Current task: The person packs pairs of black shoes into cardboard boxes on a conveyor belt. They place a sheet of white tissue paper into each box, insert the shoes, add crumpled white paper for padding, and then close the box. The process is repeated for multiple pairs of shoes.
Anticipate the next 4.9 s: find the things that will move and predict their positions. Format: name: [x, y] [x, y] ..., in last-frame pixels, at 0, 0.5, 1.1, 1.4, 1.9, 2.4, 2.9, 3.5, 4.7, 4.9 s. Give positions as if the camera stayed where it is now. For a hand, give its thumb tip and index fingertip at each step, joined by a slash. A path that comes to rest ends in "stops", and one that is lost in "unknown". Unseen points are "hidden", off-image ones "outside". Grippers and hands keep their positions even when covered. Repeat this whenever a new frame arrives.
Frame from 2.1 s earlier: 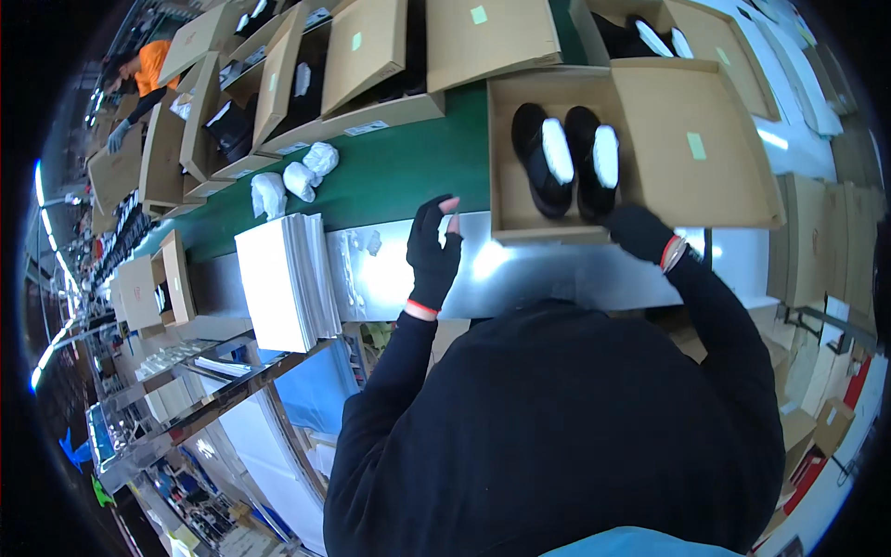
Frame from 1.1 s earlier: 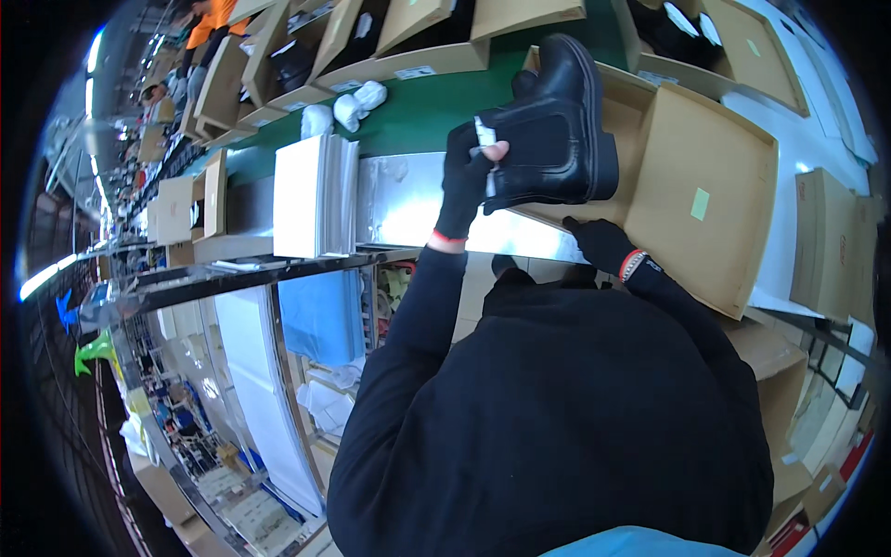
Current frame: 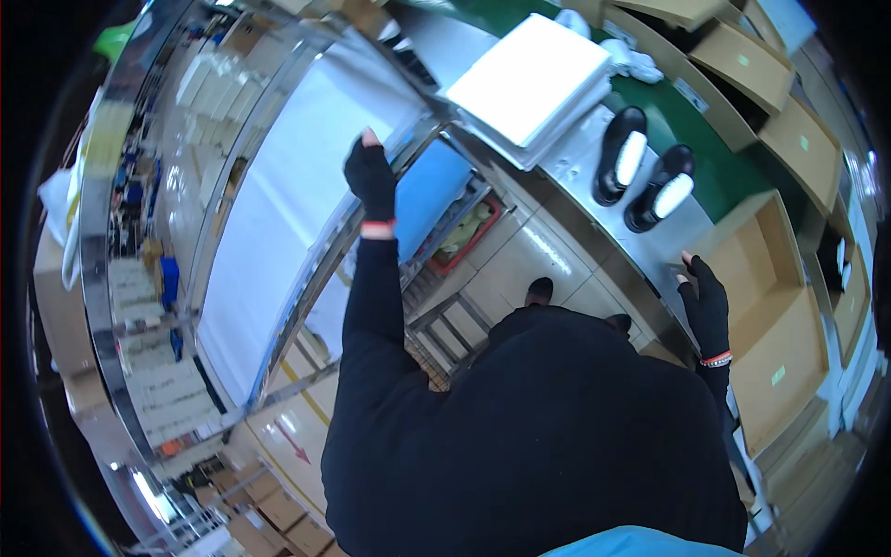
large white tissue sheet: [299, 209] [294, 216] [486, 248] [711, 276] [765, 316] [742, 306] [758, 294] [751, 283] [757, 299] [752, 310]
left hand: [378, 133]/[381, 144] [275, 177]/[284, 170] [646, 292]/[654, 276] [646, 231]/[661, 148] [691, 134]/[702, 132] [705, 144]/[705, 108] [679, 128]/[666, 109] [718, 229]/[732, 212] [702, 263]/[723, 230] [701, 262]/[716, 231]
right hand: [681, 279]/[687, 255] [640, 284]/[638, 263] [704, 246]/[709, 217] [839, 373]/[843, 361] [817, 433]/[818, 436] [789, 459]/[784, 469] [782, 390]/[806, 383] [765, 368]/[790, 361] [761, 299]/[788, 294] [759, 353]/[767, 363]

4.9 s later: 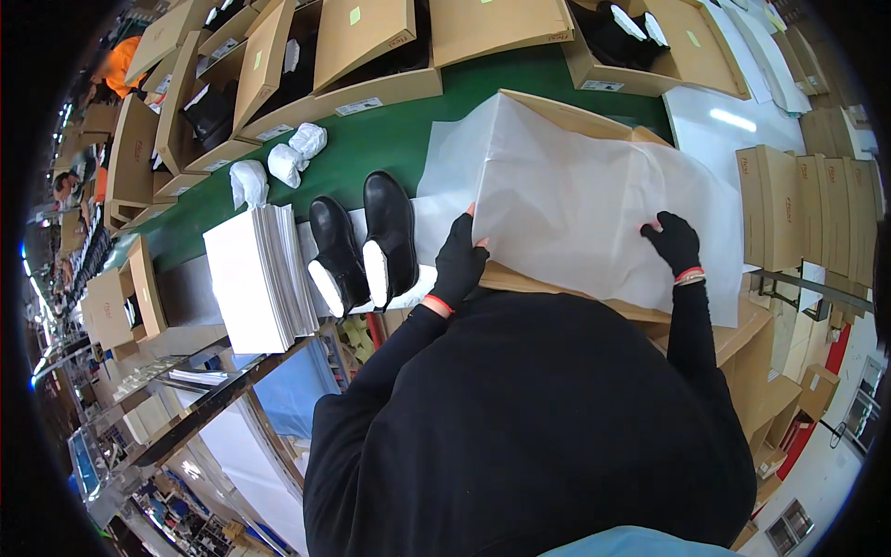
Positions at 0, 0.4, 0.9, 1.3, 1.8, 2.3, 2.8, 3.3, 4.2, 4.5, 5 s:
cardboard shoe box: [592, 209] [600, 197] [588, 197] [588, 197] [588, 197] [621, 212] [607, 211] [602, 224] stops
black ankle boot: [337, 256] [337, 256] [334, 255] [298, 270] [576, 205] [563, 169] [553, 182] [553, 182] [535, 193] [535, 191] [561, 197]
large white tissue sheet: [585, 209] [573, 199] [551, 194] [612, 224] [612, 224] [612, 224] [612, 224] [612, 224] [612, 224] [612, 224] [603, 226]
crumpled white paper wad: [309, 141] [309, 141] [309, 141] [309, 141] [309, 141] [309, 141] [314, 135] [424, 193] [531, 286] stops
left hand: [486, 244]/[470, 204] [501, 243]/[480, 204] [350, 291]/[325, 287] [214, 274]/[232, 252] [492, 232]/[477, 202] [506, 254]/[503, 213] [350, 147]/[335, 131] [409, 197]/[420, 172] [514, 274]/[526, 261] [512, 274]/[526, 255] [452, 264]/[440, 253]
right hand: [641, 220]/[661, 214] [559, 220]/[559, 155] [548, 241]/[558, 169] [537, 184]/[531, 154] [598, 194]/[579, 192] [593, 165]/[569, 164] [556, 246]/[551, 250] [512, 264]/[528, 222] [556, 205]/[535, 166] [550, 206]/[535, 165] [612, 232]/[613, 192]

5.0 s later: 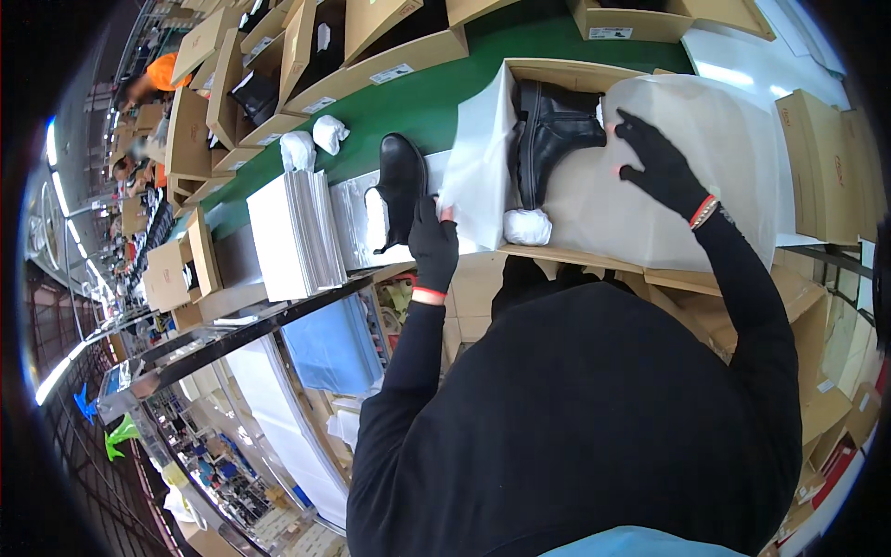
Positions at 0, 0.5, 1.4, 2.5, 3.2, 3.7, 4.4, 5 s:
black ankle boot: [397, 192] [397, 192] [397, 192] [397, 192] [439, 185] [614, 192] stops
large white tissue sheet: [620, 174] [628, 170] [680, 177] [680, 177] [680, 177] [680, 177] [680, 177] [676, 200]
crumpled white paper wad: [330, 134] [330, 134] [330, 134] [330, 134] [330, 134] [330, 134] [371, 110] [639, 108]
white divider sheet: [276, 238] [276, 238] [283, 248] [600, 166] [581, 136] stops
left hand: [454, 213]/[441, 203] [607, 276]/[614, 226] [269, 252]/[256, 264] [553, 167]/[543, 137] [427, 193]/[407, 156] [602, 198]/[597, 161] [374, 119]/[354, 105] [619, 119]/[630, 96]
right hand: [615, 171]/[605, 125] [592, 176]/[574, 120] [519, 192]/[506, 142] [695, 226]/[726, 193] [689, 201]/[721, 175] [695, 205]/[728, 189] [639, 176]/[671, 151] [740, 248]/[761, 254]

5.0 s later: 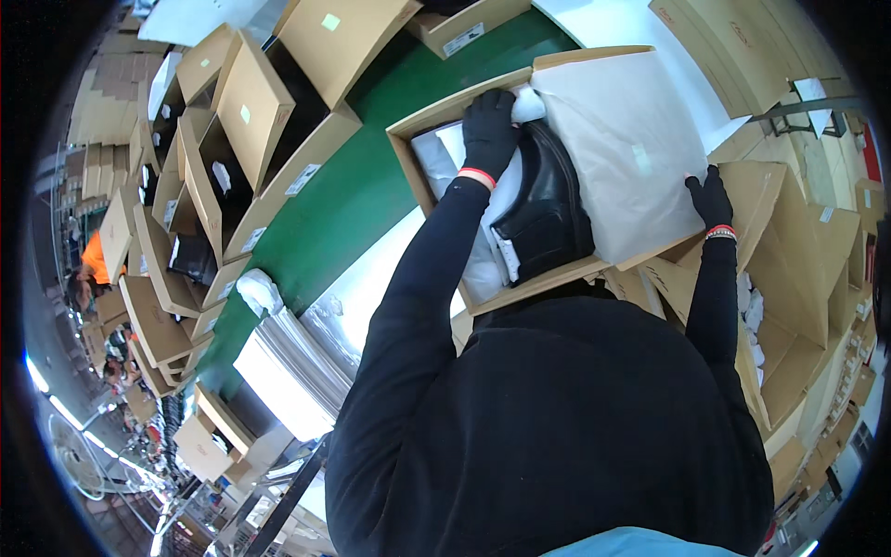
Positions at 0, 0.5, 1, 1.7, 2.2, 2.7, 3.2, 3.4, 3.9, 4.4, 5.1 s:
cardboard shoe box: [550, 174] [550, 174] [550, 174] [550, 174] [543, 162] [554, 150] [557, 126] [541, 153] [545, 150] [477, 193] [662, 6]
large white tissue sheet: [606, 156] [629, 158] [449, 185] [458, 177] [486, 182] [470, 181] [528, 161] hidden hidden hidden hidden
left hand: [514, 125]/[513, 97] [464, 195]/[425, 154] [369, 238]/[370, 214] [389, 250]/[363, 221] [444, 259]/[431, 254] [419, 252]/[403, 234] [437, 217]/[446, 215] [358, 191]/[367, 178] [456, 217]/[431, 189] [385, 258]/[386, 257] [381, 252]/[360, 208]
right hand: [687, 174]/[710, 165] [740, 174]/[752, 175] [429, 277]/[414, 275] [441, 167]/[438, 136] [415, 160]/[411, 126] [684, 154]/[705, 150] [645, 67]/[628, 17] [536, 227]/[522, 167] [624, 187]/[628, 176] [620, 183]/[600, 174] [783, 151]/[750, 116]

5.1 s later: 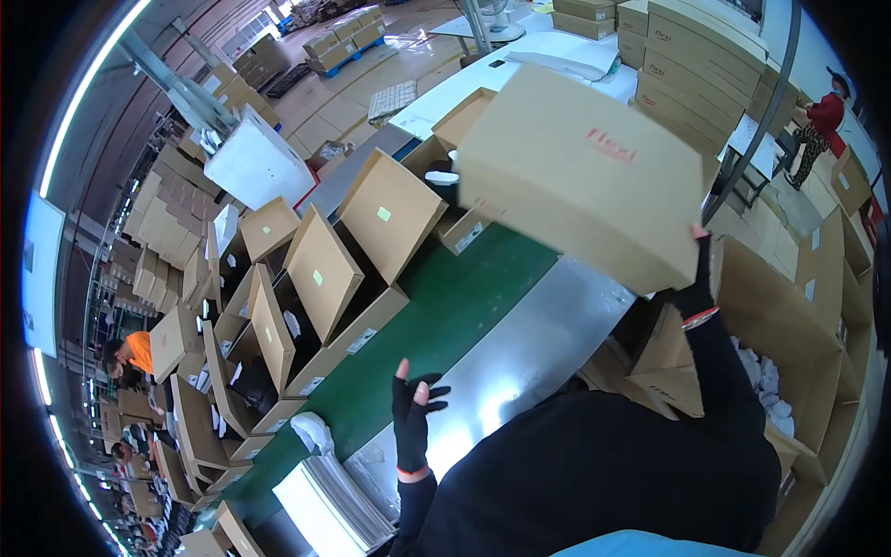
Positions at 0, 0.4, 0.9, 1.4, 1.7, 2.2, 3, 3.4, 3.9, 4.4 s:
cardboard shoe box: [582, 174] [669, 148] [655, 159] stops
cardboard shoe box: [466, 160] [466, 160] [466, 160] [471, 165] [480, 165] [512, 275] [529, 315] [529, 315] [497, 353] [489, 374]
black ankle boot: [437, 199] [437, 199] [437, 199] [449, 235] [456, 258] [470, 301] [470, 319] [452, 343] [353, 471] [372, 488]
black ankle boot: [456, 179] [456, 179] [456, 179] [474, 212] [486, 234] [509, 277] [505, 309] [484, 335] [390, 468] [395, 486]
left hand: [423, 384]/[407, 360] [519, 366]/[494, 341] [486, 396]/[468, 376] [445, 399]/[437, 387] [437, 389]/[430, 379] [466, 376]/[453, 359] [534, 320]/[501, 307] [454, 362]/[439, 360] [386, 476]/[362, 471] outside/[416, 556]
right hand: [698, 227]/[668, 219] [717, 151]/[712, 150] [527, 237]/[521, 214] [498, 199]/[493, 186] [512, 185]/[508, 183] [534, 348]/[524, 342] [512, 401]/[511, 394] [515, 402]/[501, 394] [530, 398]/[513, 387] [513, 400]/[498, 379]

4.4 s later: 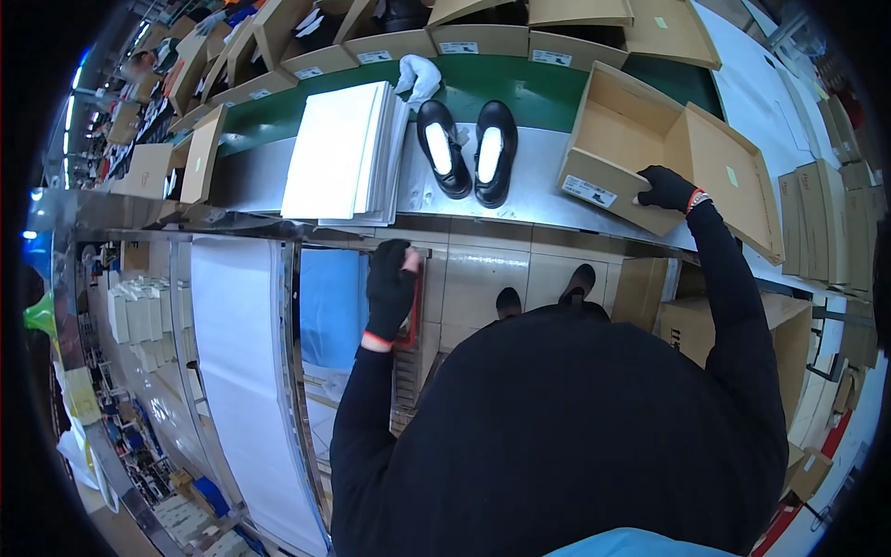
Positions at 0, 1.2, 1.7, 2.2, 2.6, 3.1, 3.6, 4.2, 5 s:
large white tissue sheet: [244, 376] [250, 402] [245, 389] [242, 382] [232, 355] [286, 369] [289, 344] [311, 335] [332, 289]
left hand: [411, 256]/[408, 254] [263, 268]/[244, 274] [240, 295]/[234, 293] [218, 354]/[216, 344] [234, 329]/[232, 312] [408, 283]/[419, 257] [198, 336]/[188, 330] [223, 292]/[220, 303] [207, 224]/[179, 237]
right hand: [637, 204]/[635, 181] [636, 225]/[635, 210] [633, 226]/[631, 211] [625, 225]/[630, 202] [590, 192]/[578, 176] [444, 218]/[436, 202] [441, 237]/[432, 236] [445, 264]/[445, 265] [752, 201]/[748, 214]

